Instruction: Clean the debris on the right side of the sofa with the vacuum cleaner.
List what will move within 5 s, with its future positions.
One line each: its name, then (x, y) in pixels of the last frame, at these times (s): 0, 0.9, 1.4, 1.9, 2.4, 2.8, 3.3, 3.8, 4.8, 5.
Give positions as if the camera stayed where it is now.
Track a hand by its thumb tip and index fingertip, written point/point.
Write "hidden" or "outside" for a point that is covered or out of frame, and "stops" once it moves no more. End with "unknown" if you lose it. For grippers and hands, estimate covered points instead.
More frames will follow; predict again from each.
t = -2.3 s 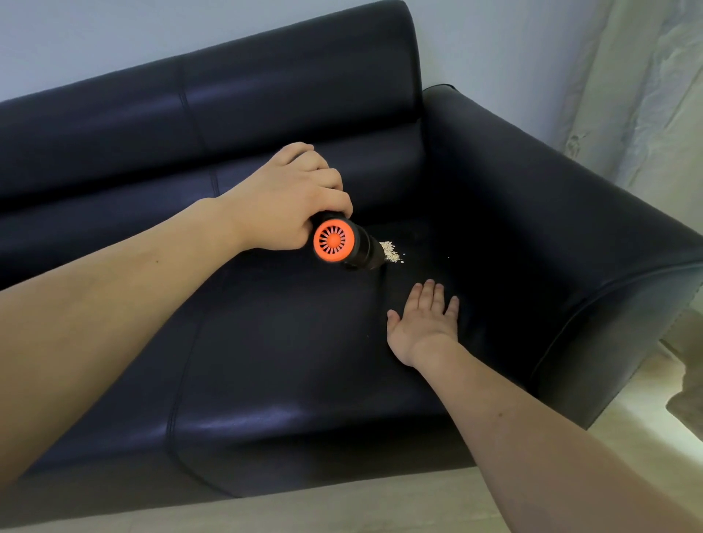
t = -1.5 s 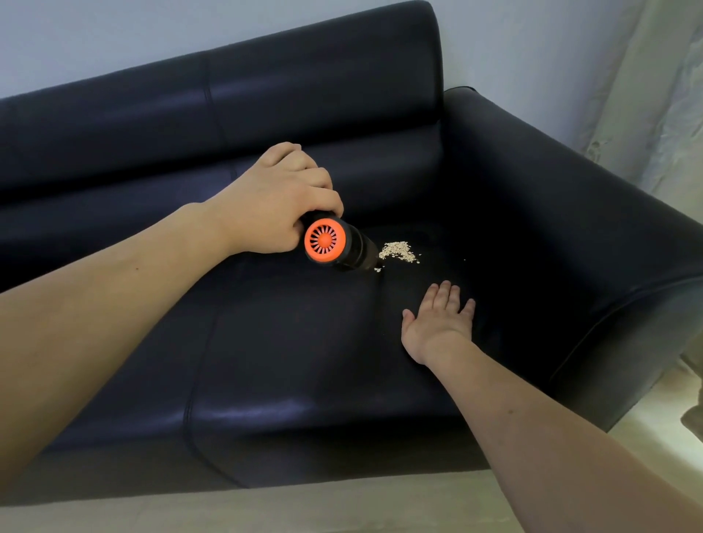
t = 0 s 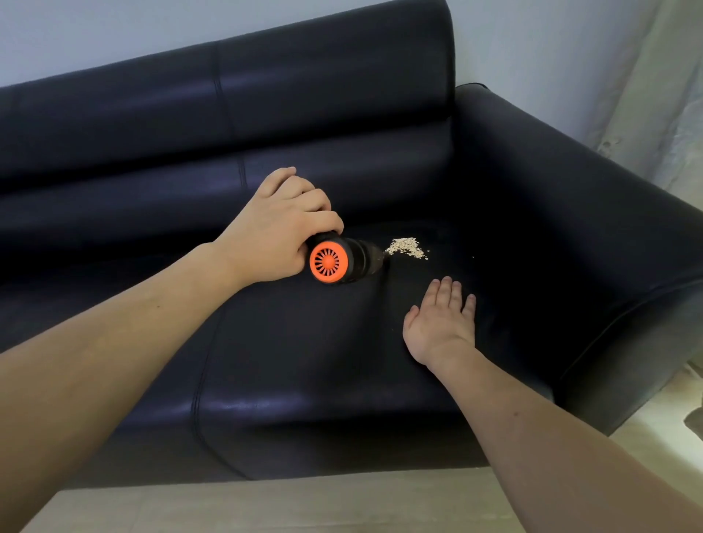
black and orange handheld vacuum cleaner: (349, 259) (404, 263) (425, 257) (433, 253) (411, 259) (400, 262) (405, 269) (360, 265) (380, 250) (379, 250)
left hand: (303, 239)/(334, 230) (367, 251)/(388, 238) (389, 243)/(410, 232) (396, 229)/(424, 223) (376, 234)/(403, 229) (369, 233)/(386, 234) (368, 249)/(386, 241) (324, 247)/(339, 236) (351, 234)/(364, 222) (351, 235)/(364, 222)
right hand: (416, 305)/(440, 278) (448, 310)/(479, 290) (448, 310)/(479, 291) (448, 310)/(478, 290) (447, 310)/(476, 291) (442, 306)/(465, 280) (441, 289)/(452, 264) (426, 283)/(438, 260) (429, 282)/(451, 259) (431, 283)/(454, 261)

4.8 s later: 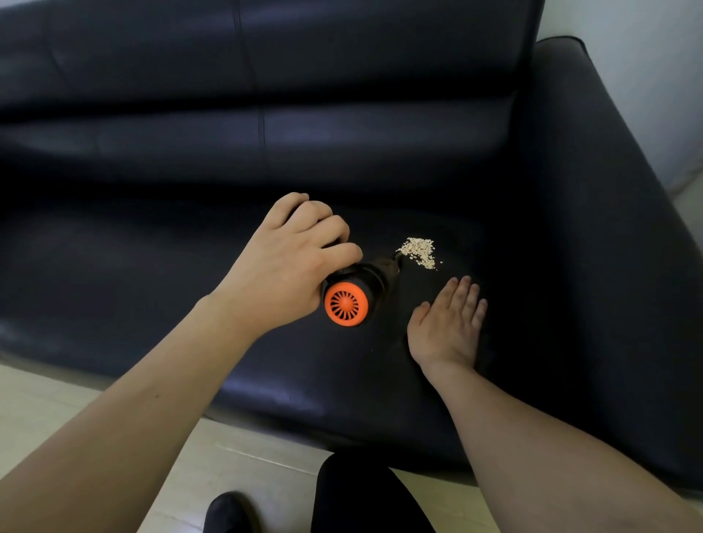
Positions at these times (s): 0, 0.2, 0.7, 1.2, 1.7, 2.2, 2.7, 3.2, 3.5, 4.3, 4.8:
black and orange handheld vacuum cleaner: (360, 288) (362, 286) (370, 276) (380, 263) (386, 256) (398, 256) (410, 256) (395, 255) (386, 264) (385, 293) (399, 299)
left hand: (333, 264)/(349, 253) (333, 263)/(351, 251) (338, 254)/(357, 241) (352, 238)/(368, 230) (358, 231)/(375, 222) (373, 229)/(391, 220) (384, 226)/(403, 220) (369, 228)/(385, 220) (359, 237)/(376, 230) (359, 264)/(375, 256) (373, 269)/(388, 261)

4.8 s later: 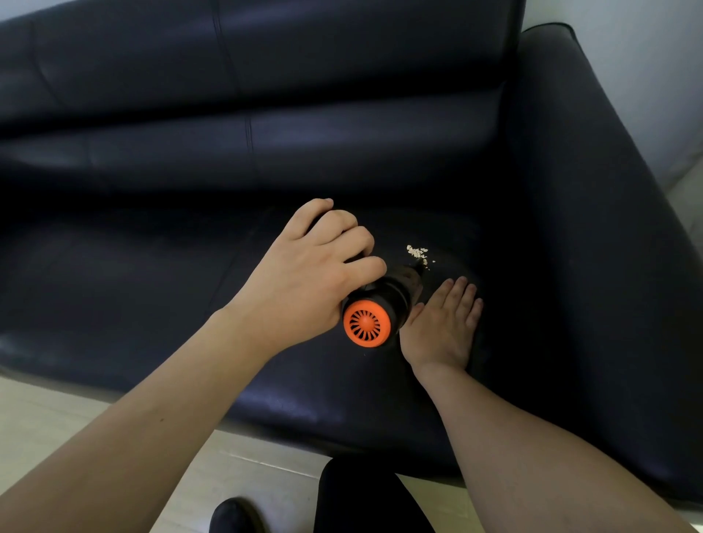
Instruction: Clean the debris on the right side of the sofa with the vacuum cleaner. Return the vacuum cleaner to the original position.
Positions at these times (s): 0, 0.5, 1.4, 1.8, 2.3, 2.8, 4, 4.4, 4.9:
black and orange handheld vacuum cleaner: (383, 304) (396, 301) (369, 298) (374, 281) (384, 282) (397, 286) (330, 305) (328, 288) (292, 345)
left hand: (356, 275)/(372, 265) (370, 271)/(387, 260) (339, 269)/(357, 260) (343, 258)/(358, 244) (354, 255)/(371, 245) (370, 260)/(385, 249) (300, 283)/(311, 273) (299, 271)/(307, 259) (246, 328)/(267, 317)
right hand: (423, 302)/(456, 280) (421, 313)/(456, 279) (424, 304)/(457, 282) (423, 304)/(456, 282) (423, 303)/(456, 280) (423, 301)/(457, 280) (405, 301)/(420, 271) (408, 302)/(423, 270) (413, 303)/(431, 275)

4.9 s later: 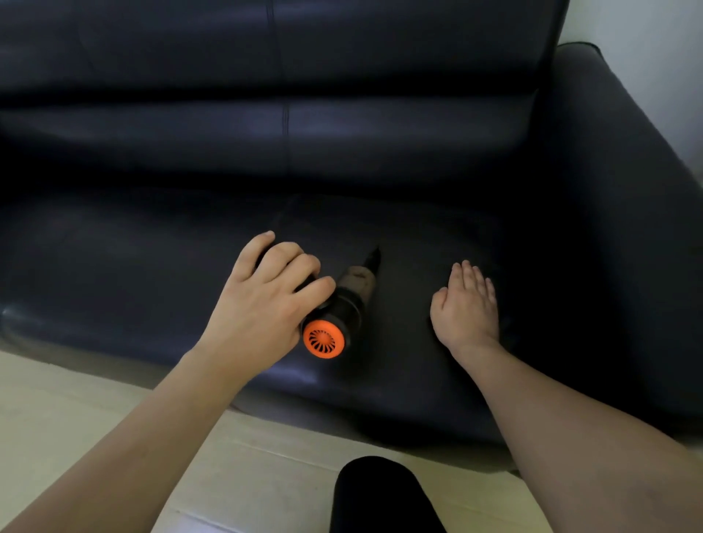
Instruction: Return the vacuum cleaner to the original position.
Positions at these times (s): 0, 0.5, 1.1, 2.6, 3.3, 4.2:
black and orange handheld vacuum cleaner: (344, 309) (310, 408) (291, 467) (335, 384) (339, 311) hidden
left hand: (302, 288)/(320, 281) (271, 378)/(290, 372) (250, 434)/(265, 431) (271, 391)/(277, 371) (281, 347)/(286, 310) unknown
right hand: (445, 287)/(461, 263) (441, 328)/(466, 302) (424, 383)/(448, 350) (358, 315)/(367, 321) (360, 201)/(353, 222) unknown

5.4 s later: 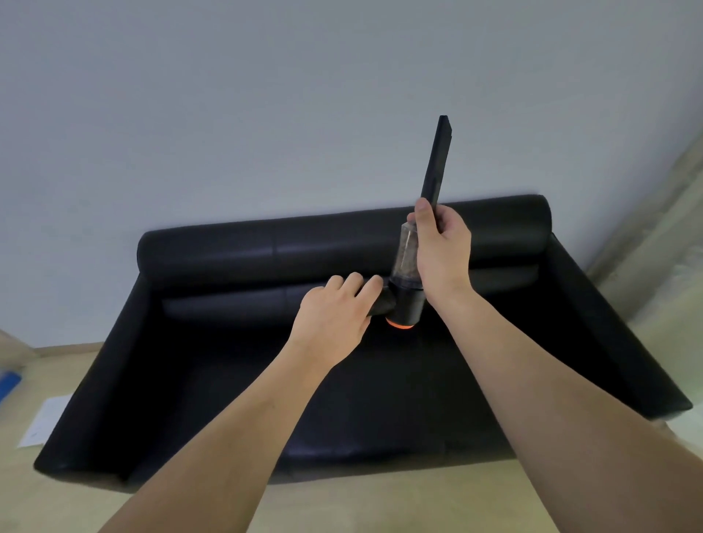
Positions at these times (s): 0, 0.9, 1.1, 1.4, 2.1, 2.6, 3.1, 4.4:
black and orange handheld vacuum cleaner: (408, 280) (223, 347) (160, 355) (64, 362) outside outside (12, 384) (62, 423)
left hand: (363, 319)/(368, 283) (195, 358)/(206, 332) (142, 357)/(153, 334) (55, 362)/(67, 341) outside outside (8, 376)/(19, 373) (48, 407)/(61, 409)
right hand: (422, 201)/(413, 213) (238, 281)/(247, 286) (170, 294)/(187, 298) (68, 307)/(89, 314) outside outside/(9, 320) (33, 364)/(35, 370) (91, 415)/(90, 422)

